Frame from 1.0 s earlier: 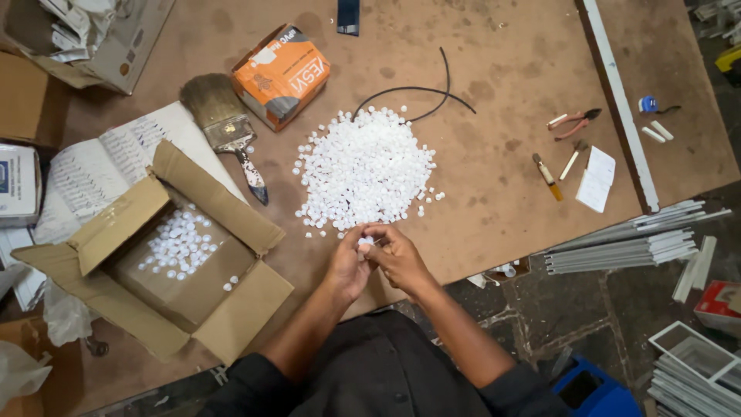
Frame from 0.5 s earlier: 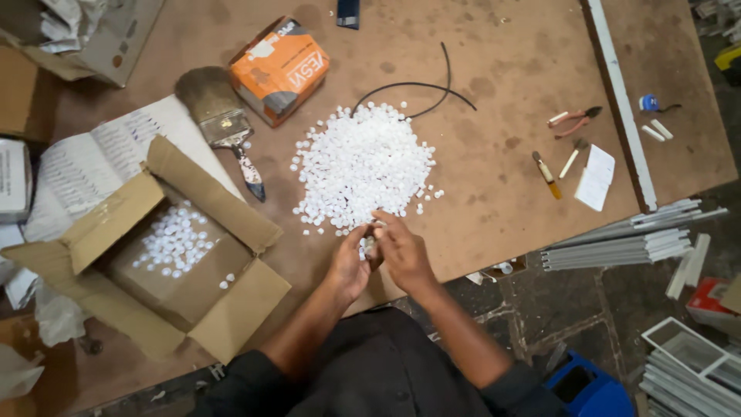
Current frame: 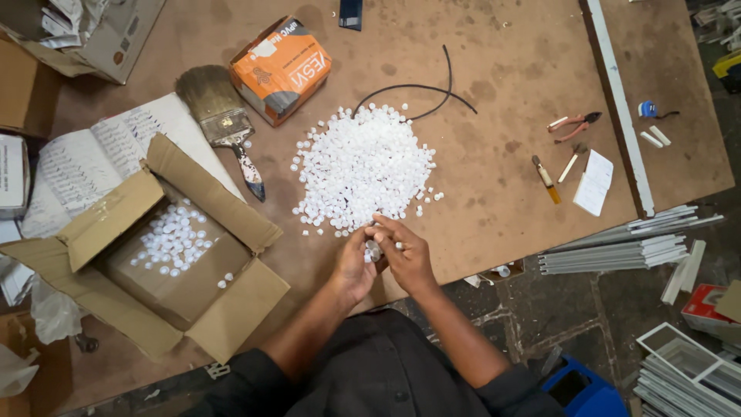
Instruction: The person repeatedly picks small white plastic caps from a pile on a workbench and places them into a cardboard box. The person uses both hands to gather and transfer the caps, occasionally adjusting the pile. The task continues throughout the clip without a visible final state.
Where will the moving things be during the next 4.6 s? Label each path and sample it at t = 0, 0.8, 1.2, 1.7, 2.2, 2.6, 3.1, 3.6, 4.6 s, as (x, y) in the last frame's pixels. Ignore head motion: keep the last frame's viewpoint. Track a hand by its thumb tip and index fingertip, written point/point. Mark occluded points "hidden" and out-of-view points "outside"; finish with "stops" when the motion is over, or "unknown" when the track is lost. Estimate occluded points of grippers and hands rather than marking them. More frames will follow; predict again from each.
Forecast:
handful of white plastic caps: (370, 249) (368, 250) (367, 249) (368, 249) (363, 253) (340, 258) hidden hidden hidden
left hand: (364, 226)/(380, 227) (361, 229)/(377, 233) (362, 231)/(376, 234) (363, 231)/(375, 233) (356, 233)/(370, 237) (331, 228)/(339, 242) (191, 226)/(180, 232) (246, 296)/(230, 287) (358, 271)/(353, 266)
right hand: (378, 236)/(376, 217) (403, 242)/(394, 237) (396, 252)/(392, 245) (386, 250)/(388, 236) (380, 254)/(376, 238) (399, 265)/(396, 259) (373, 274)/(373, 268) (391, 180)/(397, 151) (403, 126)/(394, 134)

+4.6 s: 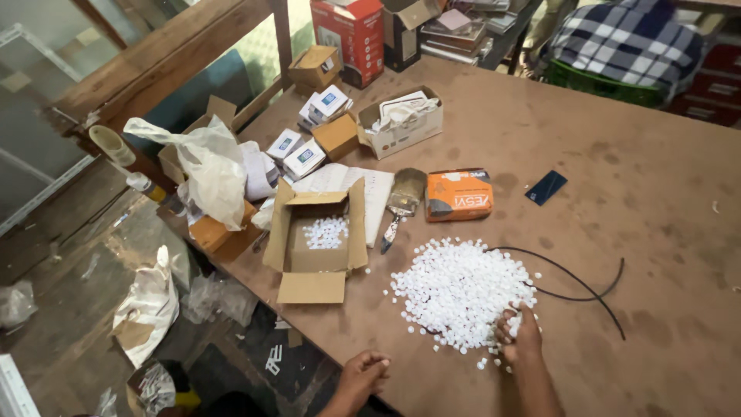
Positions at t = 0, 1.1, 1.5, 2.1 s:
handful of white plastic caps: (512, 323) (472, 369) (438, 362) (423, 372)
left hand: (390, 358)/(392, 355) (420, 331)/(434, 341) (426, 322)/(443, 336) (426, 318)/(441, 333)
right hand: (519, 291)/(509, 293) (488, 353)/(471, 347) (454, 347)/(439, 344) (437, 343)/(431, 335)

